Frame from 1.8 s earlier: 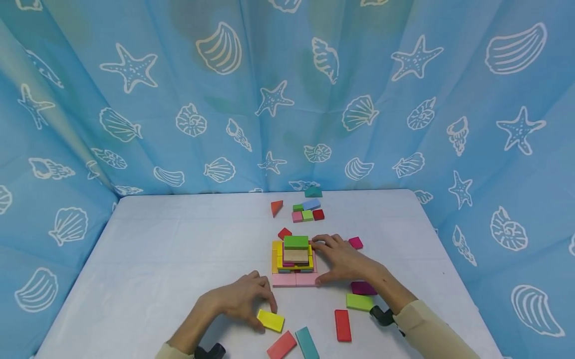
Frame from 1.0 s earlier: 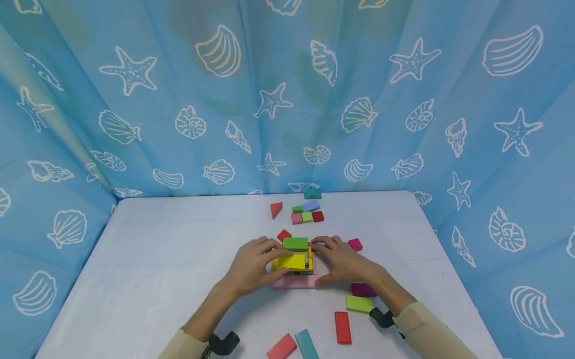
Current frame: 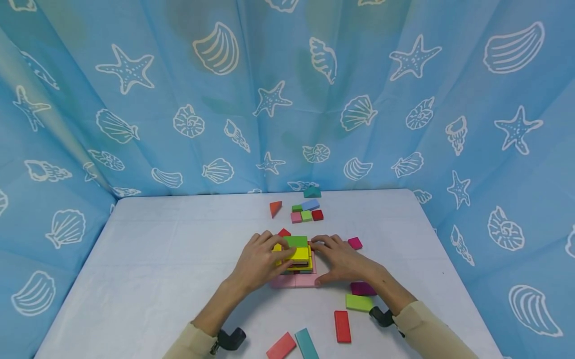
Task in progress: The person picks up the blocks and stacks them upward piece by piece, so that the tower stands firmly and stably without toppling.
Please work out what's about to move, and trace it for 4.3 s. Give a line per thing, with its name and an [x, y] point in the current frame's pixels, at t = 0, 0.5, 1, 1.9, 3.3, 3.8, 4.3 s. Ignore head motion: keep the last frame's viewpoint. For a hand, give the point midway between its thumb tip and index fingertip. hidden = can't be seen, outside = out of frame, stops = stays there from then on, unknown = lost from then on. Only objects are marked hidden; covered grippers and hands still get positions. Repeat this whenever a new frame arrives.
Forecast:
light blue rectangular block: [310, 204] [310, 204] [310, 204] [310, 204] [316, 207] [318, 203] [301, 214]
small red square block: [284, 233] [284, 233] [284, 233] [284, 233] [274, 231] stops
left hand: [297, 255] [290, 245] [282, 262] [282, 261] [277, 238] [278, 248] [278, 252]
right hand: [315, 262] [315, 262] [315, 261] [317, 205] [322, 205] [323, 200] [308, 210]

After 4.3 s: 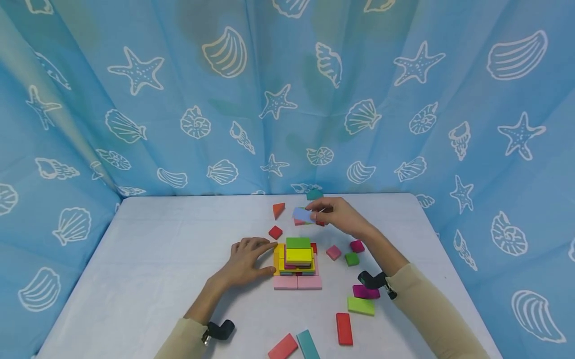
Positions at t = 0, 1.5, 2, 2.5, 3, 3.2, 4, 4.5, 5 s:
light blue rectangular block: [305, 215] [299, 241] stops
magenta rectangular block: [366, 291] [366, 291] [366, 291] [364, 285] [351, 266] [340, 263] [311, 257] [305, 255] [300, 254]
right hand: [311, 212] [322, 226] [359, 268] [363, 284] [352, 267] [341, 261] [318, 244] [313, 241] [308, 236]

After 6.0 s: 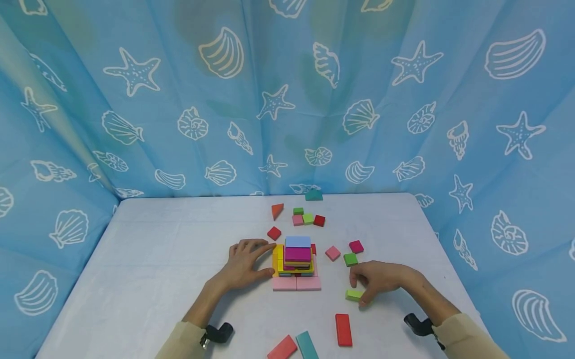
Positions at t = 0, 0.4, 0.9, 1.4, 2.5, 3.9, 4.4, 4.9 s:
lime green rectangular block: [357, 295] [343, 275] [315, 237] [298, 235] stops
red rectangular block: [343, 330] [343, 330] [343, 330] [343, 330] [343, 330] [334, 316] [330, 309] [316, 261]
right hand: [358, 291] [342, 274] [315, 234] [299, 230] [299, 234] [337, 306] [333, 302] [325, 255]

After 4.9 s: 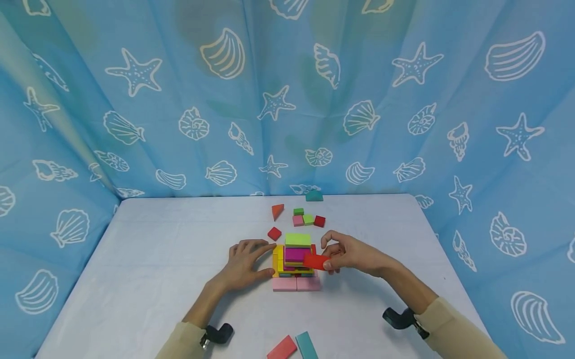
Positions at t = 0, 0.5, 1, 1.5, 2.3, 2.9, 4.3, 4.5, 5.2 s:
red rectangular block: [316, 261] [307, 253] [300, 253] stops
small dark red square block: [320, 220] [320, 220] [320, 220] [320, 220] [319, 220] [322, 217] [306, 235] stops
right hand: [325, 256] [317, 244] [312, 241] [309, 240] [315, 219] [319, 216] [302, 233] [302, 232] [313, 218]

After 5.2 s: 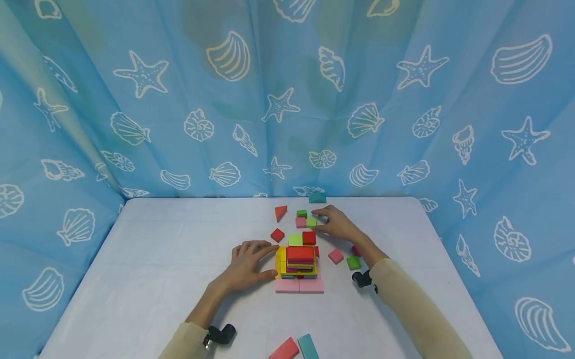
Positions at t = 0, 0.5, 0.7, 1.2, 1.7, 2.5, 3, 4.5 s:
small lime green square block: [312, 222] [317, 208] [306, 215] [296, 236] stops
small pink square block: [336, 256] [336, 256] [336, 256] [336, 256] [336, 256] [336, 256] [335, 257] [311, 253]
right hand: [316, 220] [317, 211] [310, 217] [300, 236] [300, 235] [343, 258] [339, 257] [318, 250]

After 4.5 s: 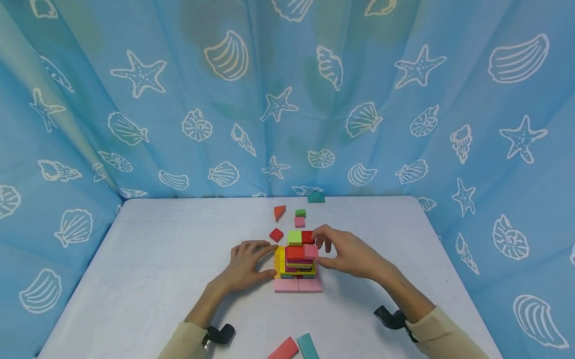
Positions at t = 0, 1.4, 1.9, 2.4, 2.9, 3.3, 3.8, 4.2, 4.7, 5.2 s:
small green square block: [352, 261] [352, 261] [353, 261] [342, 240] [304, 241] [295, 249] stops
right hand: [317, 249] [334, 247] [353, 258] [346, 242] [312, 242] [303, 249] [300, 251] [291, 252] [295, 246] [356, 238]

